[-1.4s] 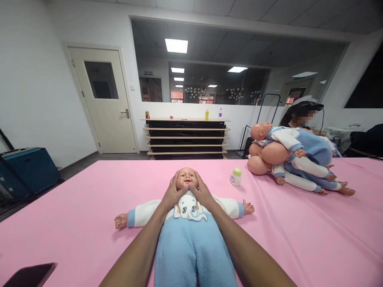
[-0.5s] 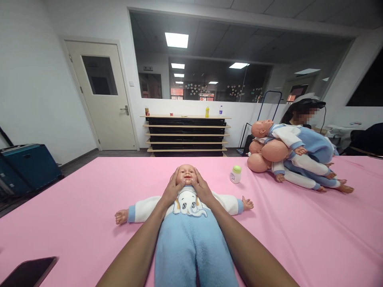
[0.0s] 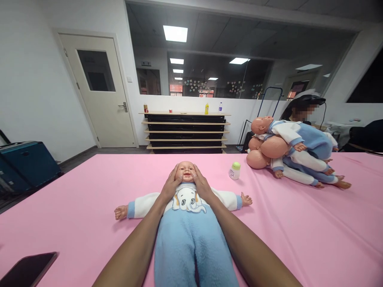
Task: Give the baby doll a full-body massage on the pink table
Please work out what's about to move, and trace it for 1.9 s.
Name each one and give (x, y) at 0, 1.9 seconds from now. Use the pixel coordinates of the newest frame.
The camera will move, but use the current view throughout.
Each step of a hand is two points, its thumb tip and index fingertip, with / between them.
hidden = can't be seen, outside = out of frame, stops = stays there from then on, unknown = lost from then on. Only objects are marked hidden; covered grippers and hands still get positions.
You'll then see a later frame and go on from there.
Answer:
left hand: (183, 175)/(178, 164) (169, 197)/(170, 184)
right hand: (193, 175)/(195, 165) (206, 191)/(208, 183)

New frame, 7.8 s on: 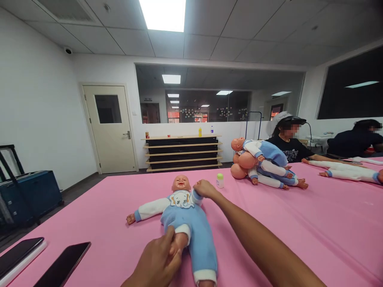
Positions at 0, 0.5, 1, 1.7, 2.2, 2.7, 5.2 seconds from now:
right hand: (197, 186)/(201, 189) (223, 195)/(223, 202) (224, 195)/(227, 195) (218, 196)/(224, 193) (219, 195)/(223, 191) (217, 194)/(222, 189) (197, 197)/(197, 187)

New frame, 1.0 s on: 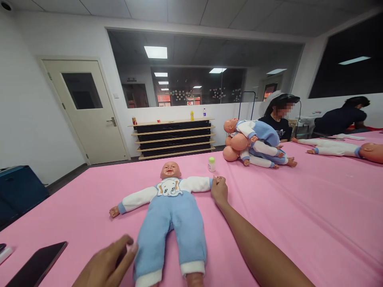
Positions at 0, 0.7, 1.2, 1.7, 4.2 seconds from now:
left hand: (137, 236)/(141, 233) (153, 207)/(154, 193) unknown
right hand: (215, 178)/(219, 178) (210, 179)/(215, 177) (210, 179)/(214, 174) (208, 178)/(213, 172) (186, 183)/(186, 173)

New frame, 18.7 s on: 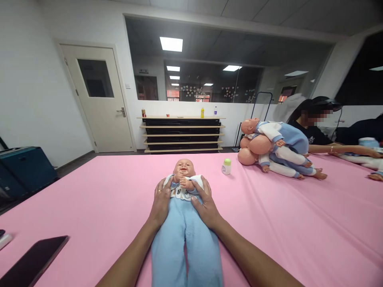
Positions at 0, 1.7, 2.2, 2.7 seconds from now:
baby doll in blue and white elephant onesie: (184, 206) (177, 204) (177, 202) (182, 202)
right hand: (193, 198)/(193, 182) (199, 172)/(202, 166) (198, 174)/(201, 167) (216, 169)/(216, 164)

